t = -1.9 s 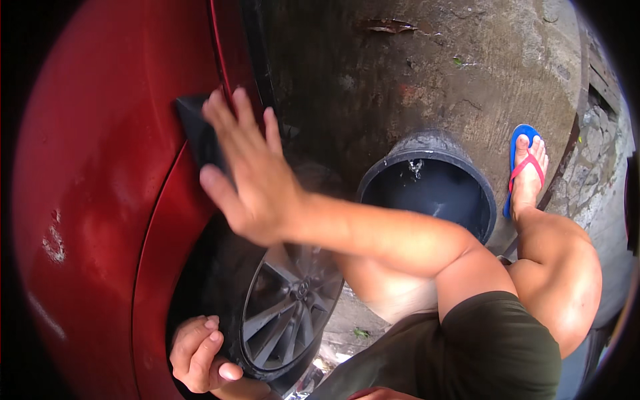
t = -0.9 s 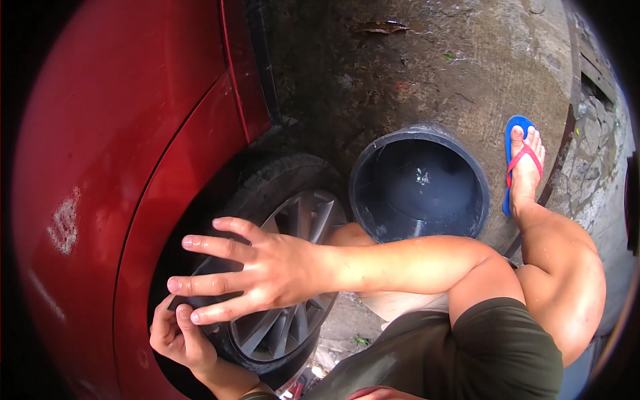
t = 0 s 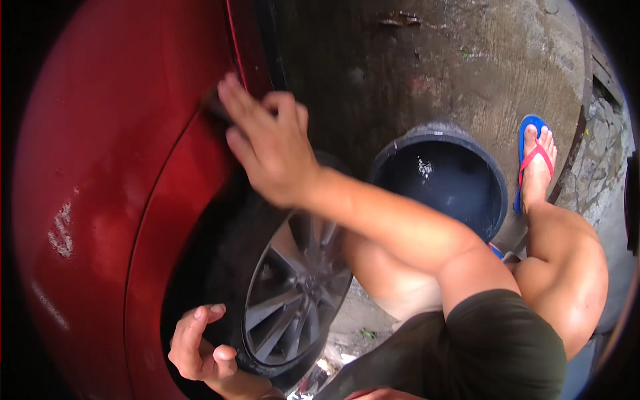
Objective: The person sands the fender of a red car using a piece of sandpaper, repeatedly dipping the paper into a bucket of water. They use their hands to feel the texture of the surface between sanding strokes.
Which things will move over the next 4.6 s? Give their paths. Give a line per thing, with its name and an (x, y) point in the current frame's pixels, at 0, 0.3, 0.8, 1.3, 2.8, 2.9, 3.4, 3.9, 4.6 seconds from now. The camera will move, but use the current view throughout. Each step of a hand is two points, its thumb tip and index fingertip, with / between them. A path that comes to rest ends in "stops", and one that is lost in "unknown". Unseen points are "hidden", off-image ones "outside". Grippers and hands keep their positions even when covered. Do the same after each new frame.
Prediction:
dark sandpaper with sanding pad: (217, 106) (216, 84) (220, 87) (215, 105) (231, 85) (239, 157) (234, 125) (235, 164) (221, 190)
left hand: (240, 358)/(198, 308) (248, 361)/(206, 310) (247, 361)/(205, 309) (244, 355)/(203, 304) (250, 359)/(208, 306) (247, 362)/(205, 308) (253, 358)/(211, 306) (241, 366)/(201, 314) (248, 377)/(205, 325)
right hand: (236, 152)/(226, 98) (227, 139)/(230, 85) (228, 136)/(235, 81) (224, 136)/(234, 83) (234, 146)/(243, 92) (245, 180)/(248, 126) (242, 174)/(246, 115) (231, 218)/(233, 156) (241, 223)/(245, 162)

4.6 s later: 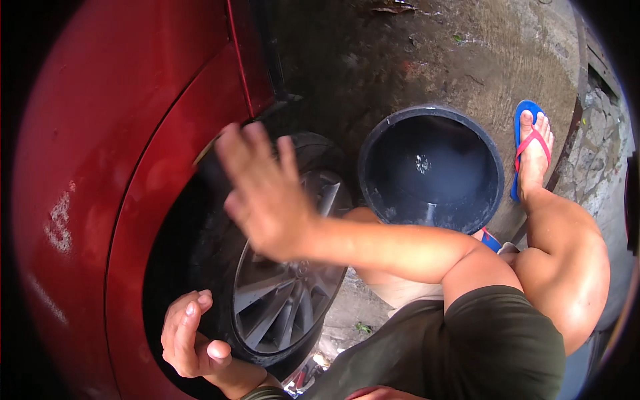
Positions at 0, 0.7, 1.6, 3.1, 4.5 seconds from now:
dark sandpaper with sanding pad: (212, 165) (187, 183) (180, 141) (200, 160) (196, 165)
left hand: (233, 361)/(189, 303) (253, 364)/(201, 308) (247, 363)/(197, 306) (256, 365)/(207, 306) (252, 374)/(205, 314)
right hand: (231, 199)/(237, 138) (204, 217)/(192, 147) (205, 157)/(196, 96) (211, 190)/(196, 129) (208, 191)/(194, 125)

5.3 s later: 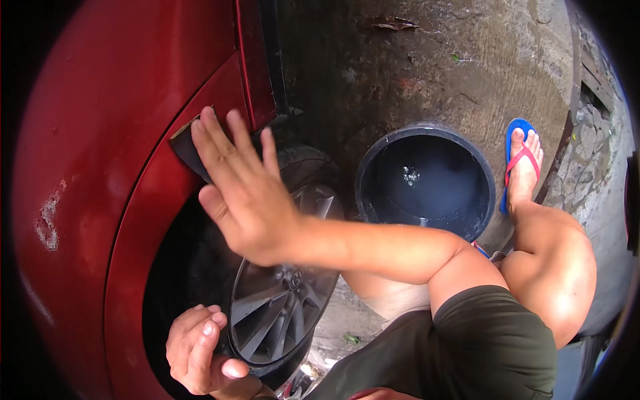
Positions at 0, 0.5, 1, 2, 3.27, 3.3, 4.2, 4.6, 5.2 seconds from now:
dark sandpaper with sanding pad: (191, 148) (194, 137) (193, 137) (220, 96) (196, 98) (202, 98) (228, 127) (223, 107) (227, 81)
left hand: (258, 377)/(210, 320) (252, 376)/(203, 317) (250, 373)/(205, 315) (262, 374)/(213, 319) (267, 399)/(222, 332) (268, 395)/(224, 327) (263, 393)/(219, 330) (250, 395)/(206, 330) (255, 394)/(211, 330)
right hand: (211, 168)/(216, 103) (209, 167)/(214, 101) (206, 169)/(215, 106) (193, 192)/(226, 102) (192, 239)/(211, 117) (193, 240)/(213, 120) (220, 218)/(243, 107) (205, 187)/(236, 80) (188, 195)/(226, 86)

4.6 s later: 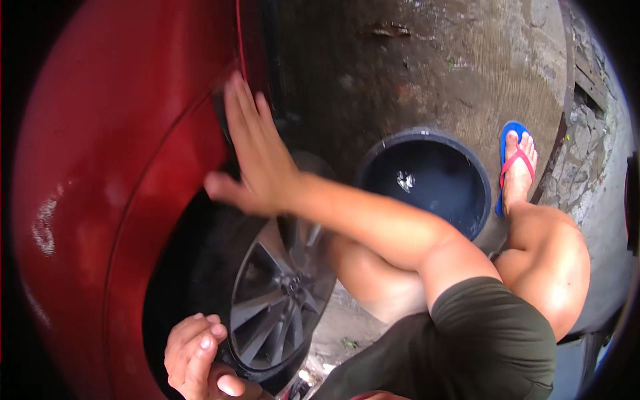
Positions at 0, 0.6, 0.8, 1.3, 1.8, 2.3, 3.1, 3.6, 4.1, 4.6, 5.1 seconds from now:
dark sandpaper with sanding pad: (221, 115) (225, 90) (222, 102) (212, 119) (194, 136) (224, 134) (290, 105) (325, 200) (382, 200) (397, 164) (226, 173)
left hand: (252, 398)/(206, 334) (257, 397)/(212, 334) (261, 395)/(215, 333) outside/(217, 337) outside/(224, 339) (281, 332)/(223, 290) (255, 191)/(246, 122) (417, 181)/(410, 176) (259, 146)/(251, 105) (266, 159)/(253, 106) (218, 202)/(152, 158)
right hand: (204, 194)/(233, 89) (187, 201)/(223, 95) (185, 169)/(234, 72) (187, 183)/(233, 85) (182, 218)/(220, 101) (244, 170)/(233, 112) (301, 109)/(272, 93) (350, 184)/(330, 199) (387, 193)/(371, 207) (385, 148)/(378, 152) (248, 175)/(222, 140)

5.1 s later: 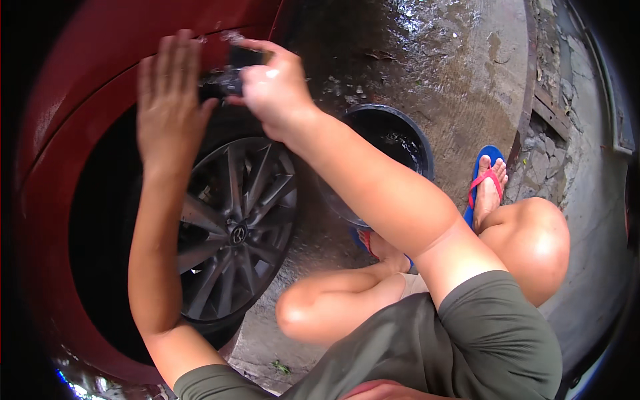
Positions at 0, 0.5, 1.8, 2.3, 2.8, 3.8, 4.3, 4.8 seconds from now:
dark sandpaper with sanding pad: (232, 74) (293, 83) (264, 42) (260, 52) (227, 76) (199, 83) (217, 75) (239, 71)
left hand: (210, 104)/(197, 40) (236, 123)/(217, 69) (348, 196)/(324, 155) (320, 183)/(301, 165) (281, 167)/(281, 175) (214, 201)/(247, 181) (211, 200)/(252, 180) (226, 182)/(268, 181)
right hand: (246, 78)/(240, 54) (281, 76)/(283, 74) (247, 37)/(257, 35) (248, 47)/(258, 46) (236, 92)/(245, 62) (209, 112)/(219, 69) (211, 110)/(229, 66) (233, 95)/(248, 65)

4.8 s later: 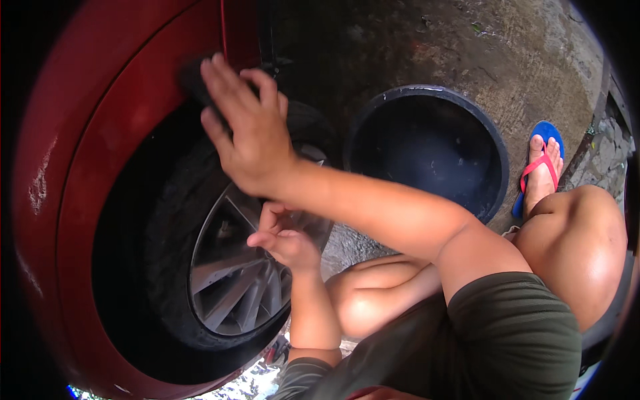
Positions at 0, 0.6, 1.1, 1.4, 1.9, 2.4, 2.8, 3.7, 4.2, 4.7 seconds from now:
dark sandpaper with sanding pad: (198, 85) (198, 94) (253, 70) (235, 69) (234, 80) (211, 93) (238, 57) (196, 85) (198, 74) (203, 87)
left hand: (242, 246)/(295, 203) (250, 235)/(283, 190) (240, 243)/(297, 212) (246, 235)/(302, 209) (251, 221)/(306, 204) (254, 214)/(303, 200) (256, 218)/(309, 202) (248, 220)/(299, 209) (242, 229)/(300, 211) (255, 227)/(305, 211)
right hand: (206, 124)/(210, 69) (198, 137)/(213, 84) (239, 78)/(247, 70) (218, 71)/(237, 76) (223, 75)/(238, 86) (206, 89)/(222, 98) (221, 64)/(238, 73) (209, 124)/(208, 69) (211, 129)/(216, 64) (212, 127)/(205, 73)

